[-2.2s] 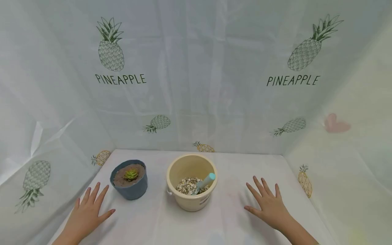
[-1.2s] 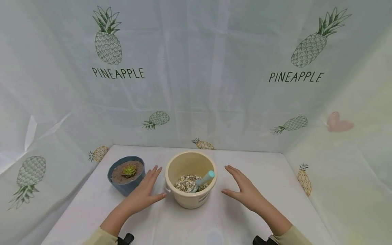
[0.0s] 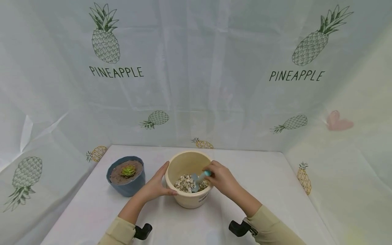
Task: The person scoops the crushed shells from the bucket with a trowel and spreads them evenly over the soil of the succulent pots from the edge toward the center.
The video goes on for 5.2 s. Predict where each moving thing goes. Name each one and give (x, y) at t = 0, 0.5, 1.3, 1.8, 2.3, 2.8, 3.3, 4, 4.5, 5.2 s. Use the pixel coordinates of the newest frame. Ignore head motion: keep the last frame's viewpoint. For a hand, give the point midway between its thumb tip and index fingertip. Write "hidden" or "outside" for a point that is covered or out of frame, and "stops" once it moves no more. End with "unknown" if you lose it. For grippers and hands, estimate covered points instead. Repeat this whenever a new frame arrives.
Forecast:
light blue trowel: (200, 179) (202, 174) (197, 176) (194, 179) (195, 181) (198, 181) (200, 179) (203, 176) (203, 171) (198, 163)
right hand: (204, 177) (209, 173) (205, 179) (201, 183) (201, 183) (206, 178) (211, 172) (220, 167) (221, 163) (217, 156)

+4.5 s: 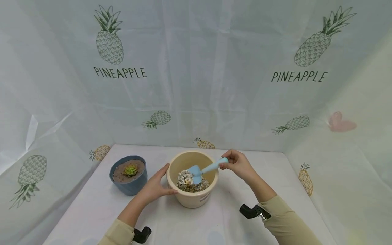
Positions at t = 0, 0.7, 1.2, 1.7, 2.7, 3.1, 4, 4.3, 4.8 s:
light blue trowel: (204, 171) (199, 164) (183, 159) (163, 163) (150, 161) (145, 162) (140, 167) (137, 167) (134, 167)
left hand: (173, 179) (151, 173) (127, 172) (115, 177) (118, 175) (119, 178) (122, 179) unknown
right hand: (222, 163) (218, 156) (203, 153) (183, 154) (169, 153) (163, 153) (154, 158) (147, 159) (141, 159)

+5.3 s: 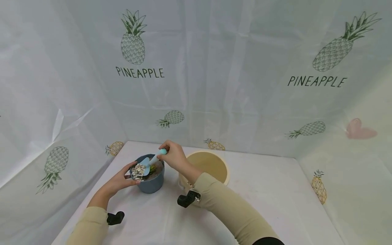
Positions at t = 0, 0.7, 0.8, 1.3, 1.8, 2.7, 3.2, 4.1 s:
light blue trowel: (150, 163) (152, 160) (152, 159) (152, 159) (151, 158) (152, 157) (160, 155) (196, 153)
left hand: (136, 174) (136, 175) (136, 174) (136, 174) (136, 174) (136, 174) (134, 172) (169, 169)
right hand: (157, 155) (159, 152) (159, 151) (159, 150) (157, 151) (158, 151) (169, 149) (212, 149)

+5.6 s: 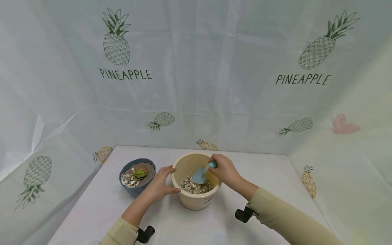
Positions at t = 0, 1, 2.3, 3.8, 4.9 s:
light blue trowel: (204, 172) (194, 181) (202, 181) (204, 169) (192, 163)
left hand: (178, 181) (178, 181) (179, 182) (176, 182) (143, 182)
right hand: (210, 170) (203, 182) (216, 171) (224, 159) (215, 154)

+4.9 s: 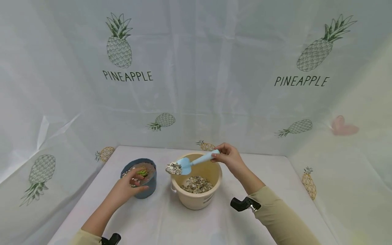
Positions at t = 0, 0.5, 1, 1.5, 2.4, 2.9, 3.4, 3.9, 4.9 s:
light blue trowel: (192, 163) (190, 163) (184, 164) (171, 163) (159, 160) (157, 160) (154, 162) (155, 163) (152, 164)
left hand: (144, 181) (131, 179) (128, 179) (128, 177) (129, 177) (131, 179) (131, 180) stops
right hand: (214, 154) (212, 154) (206, 155) (191, 154) (177, 150) (174, 149) (170, 151) (172, 151) (166, 153)

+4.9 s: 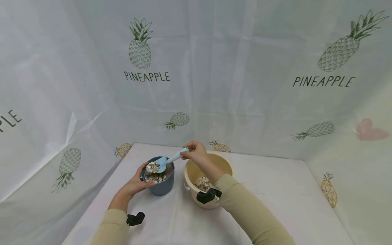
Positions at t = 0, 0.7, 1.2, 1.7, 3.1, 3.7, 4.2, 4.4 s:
light blue trowel: (167, 161) (164, 164) (162, 165) (161, 164) (160, 160) stops
right hand: (181, 151) (175, 154) (173, 154) (170, 153) (165, 148) stops

